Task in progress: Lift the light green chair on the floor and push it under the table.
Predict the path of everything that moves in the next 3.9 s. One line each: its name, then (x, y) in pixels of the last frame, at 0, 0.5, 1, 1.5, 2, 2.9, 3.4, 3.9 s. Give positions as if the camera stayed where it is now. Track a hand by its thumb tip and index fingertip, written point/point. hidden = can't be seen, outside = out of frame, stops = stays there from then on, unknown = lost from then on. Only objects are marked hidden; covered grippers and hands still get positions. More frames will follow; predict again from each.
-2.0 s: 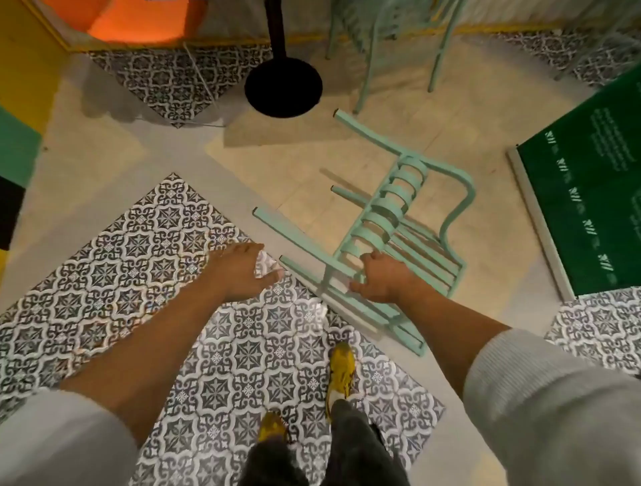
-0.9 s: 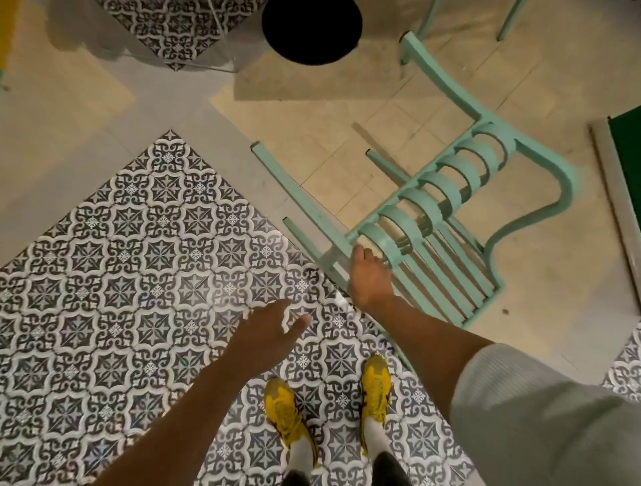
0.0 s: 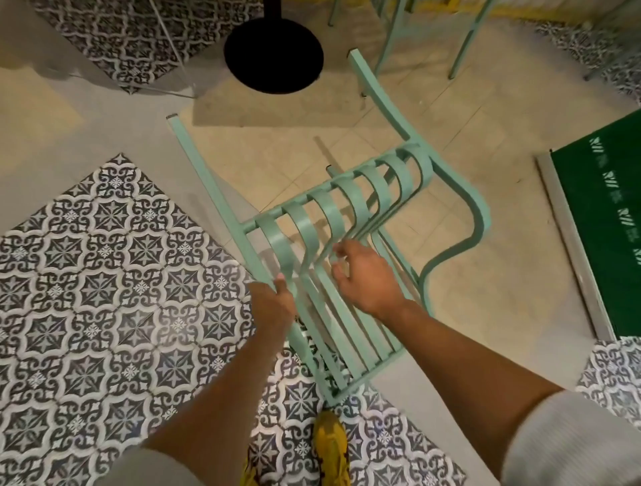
light green slatted chair: (335, 235) (296, 247) (251, 272) (232, 279) (236, 286) (230, 321) (231, 318) (224, 348)
left hand: (282, 276)/(272, 287) (190, 258)/(177, 267) (125, 272)/(119, 292) (123, 312)/(127, 341) (109, 312)/(108, 334) (61, 294)/(60, 301) (96, 341)/(90, 367) (70, 327)/(73, 341)
right hand: (336, 261)/(336, 247) (391, 229)/(400, 214) (369, 256)/(357, 289) (369, 283)/(356, 318) (374, 266)/(371, 306) (366, 342)/(357, 370) (377, 337)/(386, 350) (378, 294)/(376, 313)

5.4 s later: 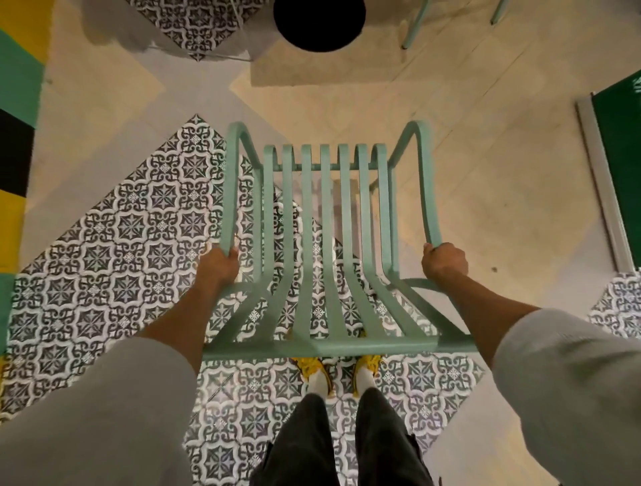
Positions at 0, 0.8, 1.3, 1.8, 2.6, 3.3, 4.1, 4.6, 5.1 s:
light green slatted chair: (327, 256) (330, 266) (324, 247) (350, 151) (358, 38) outside outside outside outside
left hand: (236, 243)/(223, 258) (336, 375)/(310, 337) (296, 349)/(306, 314) (297, 248)/(306, 228) (312, 129)/(316, 120) (290, 24)/(302, 21) outside outside outside
right hand: (427, 243)/(436, 258) (367, 333)/(384, 335) (375, 340)/(380, 311) (385, 246)/(386, 231) (401, 123)/(391, 117) (385, 15)/(375, 17) outside outside outside

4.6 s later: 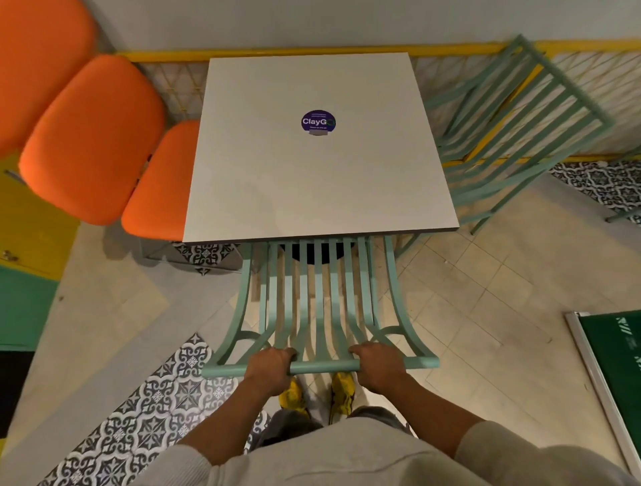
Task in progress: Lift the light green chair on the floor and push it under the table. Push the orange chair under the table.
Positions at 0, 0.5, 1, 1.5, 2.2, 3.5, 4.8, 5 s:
light green slatted chair: (319, 306) (321, 306) (326, 303) (302, 309) stops
orange padded chair: (130, 170) (130, 170) (130, 170) (130, 170) (130, 170) (130, 170) (148, 155) (145, 155)
left hand: (290, 368)/(295, 350) (298, 369)/(299, 355) (320, 376)/(305, 348) (200, 320)/(174, 300) outside outside outside/(5, 26) outside/(7, 30)
right hand: (359, 364)/(351, 343) (362, 365)/(355, 344) (374, 363)/(369, 345) (246, 306)/(248, 270) outside outside outside outside

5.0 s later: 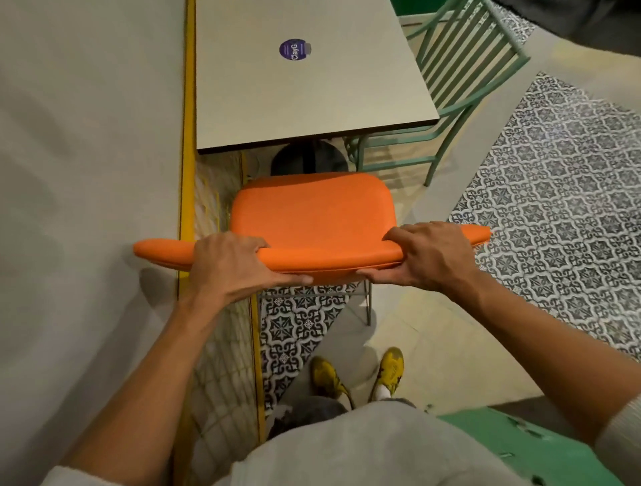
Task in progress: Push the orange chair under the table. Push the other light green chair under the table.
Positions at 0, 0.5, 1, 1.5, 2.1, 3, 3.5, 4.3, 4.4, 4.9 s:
orange padded chair: (316, 235) (310, 226) (308, 213) (310, 211) (266, 210) stops
left hand: (309, 282)/(268, 249) (310, 265)/(259, 257) (312, 237)/(260, 235) (325, 241)/(295, 198) (519, 211)/(496, 160) (594, 188)/(568, 173) (616, 102)/(583, 100) (602, 11)/(566, 23) (598, 3)/(564, 14) outside
right hand: (363, 273)/(392, 245) (365, 254)/(391, 225) (363, 225)/(392, 204) (370, 227)/(392, 193) (515, 232)/(543, 209) outside outside outside/(626, 8) outside/(619, 1) outside

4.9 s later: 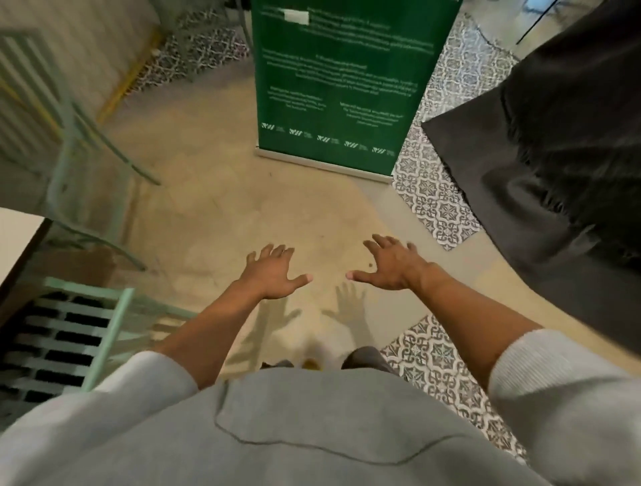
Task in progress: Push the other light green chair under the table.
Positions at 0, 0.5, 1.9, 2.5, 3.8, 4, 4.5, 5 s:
light green slatted chair: (50, 150) (50, 150) (50, 150) (50, 150) (4, 119) outside outside outside
left hand: (311, 274)/(291, 245) (281, 178)/(251, 182) (92, 79)/(90, 116) outside/(11, 91) (22, 42)/(13, 54) (13, 53)/(4, 65) outside outside
right hand: (348, 272)/(366, 238) (319, 161)/(314, 145) (70, 47)/(48, 62) outside outside outside outside outside

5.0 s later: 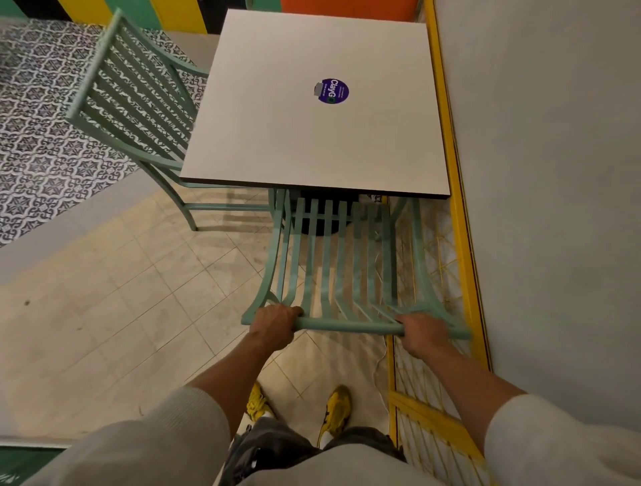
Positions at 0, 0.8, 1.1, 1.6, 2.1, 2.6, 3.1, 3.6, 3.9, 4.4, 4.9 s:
light green slatted chair: (160, 130) (160, 130) (160, 130) (160, 130) (160, 130) (160, 130) (171, 113) (182, 120) stops
light green slatted chair: (346, 276) (326, 267) (195, 143) stops
left hand: (294, 323)/(299, 309) (244, 322)/(247, 307) (214, 301)/(216, 279) outside outside (13, 29)/outside (76, 38)/(109, 36) (107, 36)/(123, 41) (113, 32)/(129, 39) (108, 34)/(129, 39) (108, 35)/(127, 40)
right hand: (400, 329)/(399, 320) (288, 329)/(290, 316) (258, 313)/(272, 295) (85, 190)/(125, 164) (38, 109)/(86, 107) (51, 79)/(97, 84) (69, 108)/(91, 109) (80, 105)/(95, 110) (80, 101)/(100, 106) stops

